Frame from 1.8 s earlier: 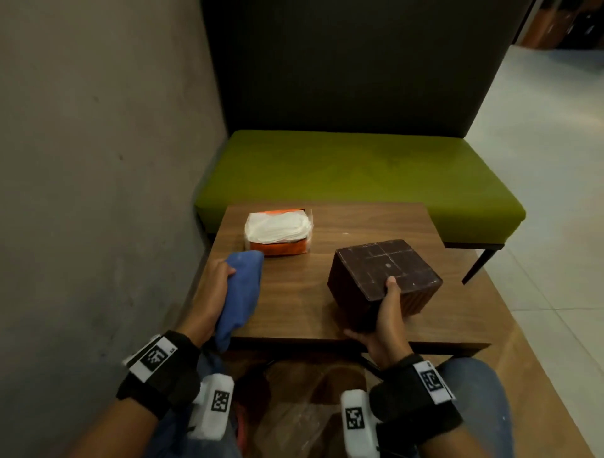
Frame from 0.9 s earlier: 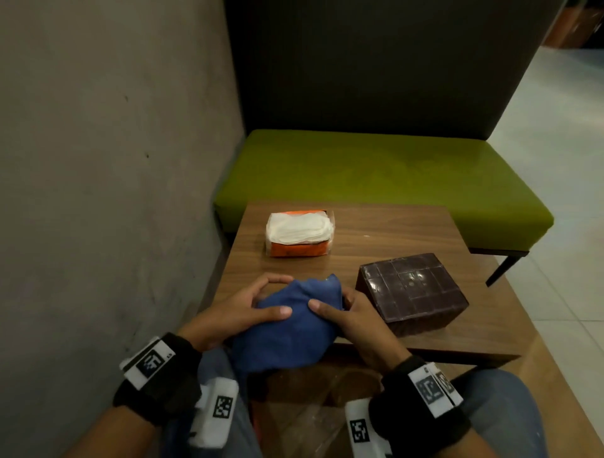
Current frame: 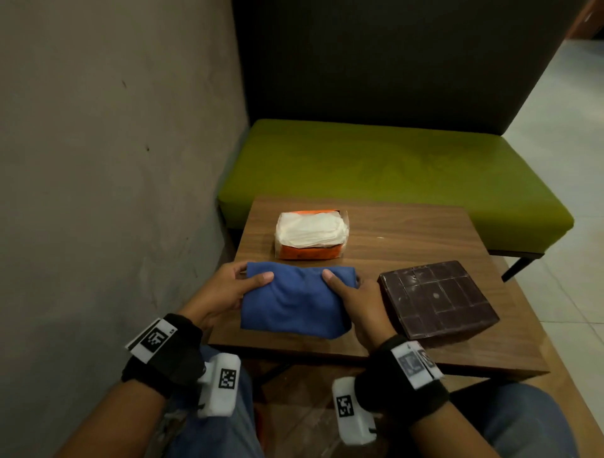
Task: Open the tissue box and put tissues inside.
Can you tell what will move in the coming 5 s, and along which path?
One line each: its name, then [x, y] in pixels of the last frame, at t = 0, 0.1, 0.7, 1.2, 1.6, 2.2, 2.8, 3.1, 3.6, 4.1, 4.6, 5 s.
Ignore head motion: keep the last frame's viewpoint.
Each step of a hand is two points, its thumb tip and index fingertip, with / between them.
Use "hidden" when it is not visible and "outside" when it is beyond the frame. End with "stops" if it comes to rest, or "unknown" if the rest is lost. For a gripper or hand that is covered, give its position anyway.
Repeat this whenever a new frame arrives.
blue cloth: [296, 300] [294, 296] [311, 299] stops
brown tissue box body: [435, 308] [435, 308] [428, 306] [415, 308] [395, 308] [395, 312] [414, 297] [406, 300] [425, 290] [429, 280] [441, 280] [441, 280]
brown tissue box lid: [438, 298] [438, 298] [438, 290] [416, 294] [393, 292] [395, 291] [407, 242] [401, 223] [415, 235] stops
left hand: [272, 271]/[270, 265] [273, 274]/[267, 270] [394, 356]/[369, 271] [401, 336]/[378, 250] [370, 331]/[365, 251] [368, 332]/[367, 253] [357, 238]/[361, 227] [371, 216]/[367, 217] [383, 241]/[376, 238] [319, 227]/[308, 225] [330, 243]/[328, 223] [326, 239]/[321, 226]
right hand: [325, 271]/[328, 276] [321, 275]/[330, 272] [397, 332]/[392, 259] [424, 339]/[389, 263] [394, 330]/[370, 253] [392, 325]/[371, 258] [432, 294]/[449, 256] [411, 339]/[409, 333] [432, 335]/[440, 322] [414, 295]/[416, 313] [386, 315]/[389, 315] [394, 318]/[388, 319]

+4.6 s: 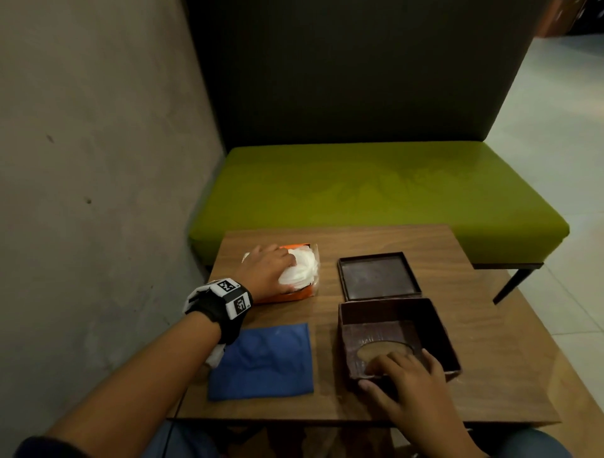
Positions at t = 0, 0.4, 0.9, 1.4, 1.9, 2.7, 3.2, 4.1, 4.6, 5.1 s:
stack of white tissues: [288, 267] [289, 263] [288, 261] [244, 227] [367, 402] [434, 420] [435, 423] [425, 358] [403, 360] [400, 379]
left hand: [299, 284]/[296, 261] [295, 279]/[290, 265] [279, 258]/[273, 254] [227, 221]/[228, 216] [326, 328]/[346, 335] [363, 357]/[368, 333] [350, 342]/[354, 320] [370, 326]/[369, 305] [374, 332]/[375, 321] [289, 294]/[288, 274]
right hand: [357, 377]/[363, 372] [365, 382]/[364, 377] [365, 378]/[364, 372] [358, 374]/[363, 336] [363, 320]/[345, 321] [399, 336]/[406, 306] [424, 323]/[411, 313] [420, 334]/[432, 320] [390, 353]/[386, 337] [374, 358]/[367, 343]

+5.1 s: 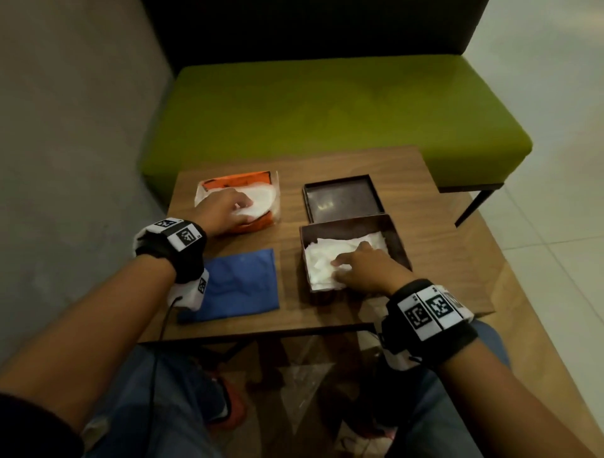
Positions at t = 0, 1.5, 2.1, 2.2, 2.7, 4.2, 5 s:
stack of white tissues: [247, 200] [233, 180] [233, 191] [245, 207] [286, 270] [320, 305] [341, 272]
left hand: [251, 222]/[250, 202] [207, 163]/[205, 173] [201, 190]/[210, 188] [213, 207]/[227, 201] [271, 254]/[278, 254] [335, 289]/[321, 255] [306, 278]/[304, 250]
right hand: [335, 273]/[330, 261] [335, 272]/[342, 248] [311, 244]/[327, 231] [310, 215]/[309, 224] [314, 251]/[307, 256] [314, 277]/[317, 273] [362, 250]/[345, 242]

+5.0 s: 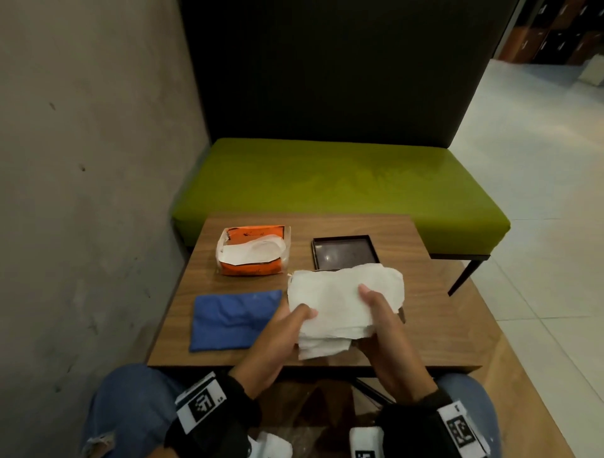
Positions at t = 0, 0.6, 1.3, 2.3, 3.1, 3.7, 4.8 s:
orange plastic tissue packet: [253, 250] [253, 250] [253, 250] [253, 250] [253, 250] [252, 245] [254, 235]
stack of white tissues: [251, 250] [251, 250] [251, 250] [266, 248] [263, 247] [252, 227] [257, 219]
left hand: [314, 309]/[314, 286] [328, 286]/[320, 281] [329, 309]/[322, 306] [265, 260]/[265, 248] [262, 252]/[260, 242] [241, 228]/[241, 221] [259, 230]/[248, 192]
right hand: [361, 288]/[348, 281] [378, 296]/[385, 292] [336, 310]/[341, 302] [329, 314]/[331, 306] stops

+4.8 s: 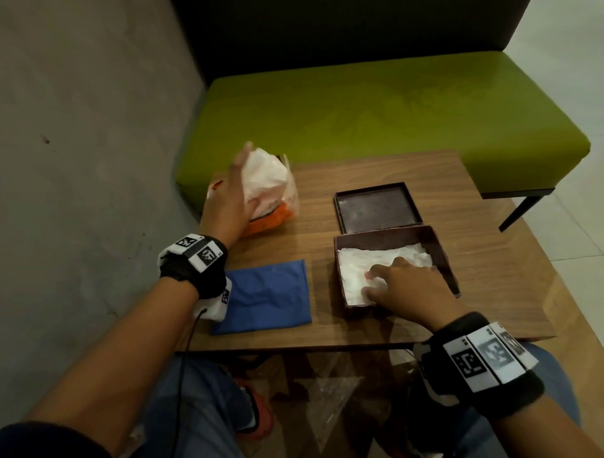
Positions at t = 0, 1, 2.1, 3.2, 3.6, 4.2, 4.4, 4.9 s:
orange plastic tissue packet: [261, 200] [270, 231] [255, 246] stops
stack of white tissues: [262, 180] [283, 206] [293, 290] [329, 317] [329, 329] [400, 268] [396, 273] [386, 276]
left hand: [267, 194]/[246, 147] [278, 215]/[278, 206] [296, 255]/[297, 240] [269, 271]/[298, 260] [304, 291]/[291, 269] [356, 251]/[350, 227] [359, 257]/[357, 234] [354, 275]/[356, 271]
right hand: [361, 286]/[366, 273] [317, 265]/[313, 232] [317, 226]/[286, 240] [355, 275]/[349, 255] [351, 288]/[358, 263] [436, 248]/[436, 241] [428, 258]/[439, 261] [402, 275]/[389, 266]

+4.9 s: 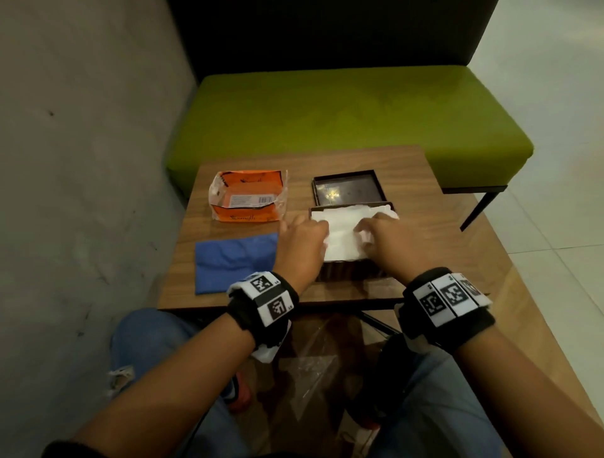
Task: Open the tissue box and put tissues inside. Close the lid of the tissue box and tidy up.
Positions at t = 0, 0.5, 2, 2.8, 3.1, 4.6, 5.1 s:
brown tissue box body: [354, 242] [354, 242] [354, 242] [354, 242] [354, 242] [360, 247] [353, 198]
brown tissue box lid: [348, 189] [348, 189] [348, 156] [371, 227] [370, 227] [359, 229] [350, 228]
stack of white tissues: [348, 232] [350, 233] [368, 233] hidden hidden hidden hidden
left hand: [324, 237]/[327, 235] [333, 243]/[328, 228] [298, 125]/[299, 129] [328, 196]/[327, 203] [328, 196]/[326, 204] [339, 208]/[331, 220] [331, 217]/[312, 172]
right hand: [364, 238]/[355, 232] [344, 250]/[344, 229] [401, 163]/[404, 160] [416, 216]/[415, 217] [414, 215]/[414, 218] [359, 213]/[395, 206] [393, 184]/[413, 181]

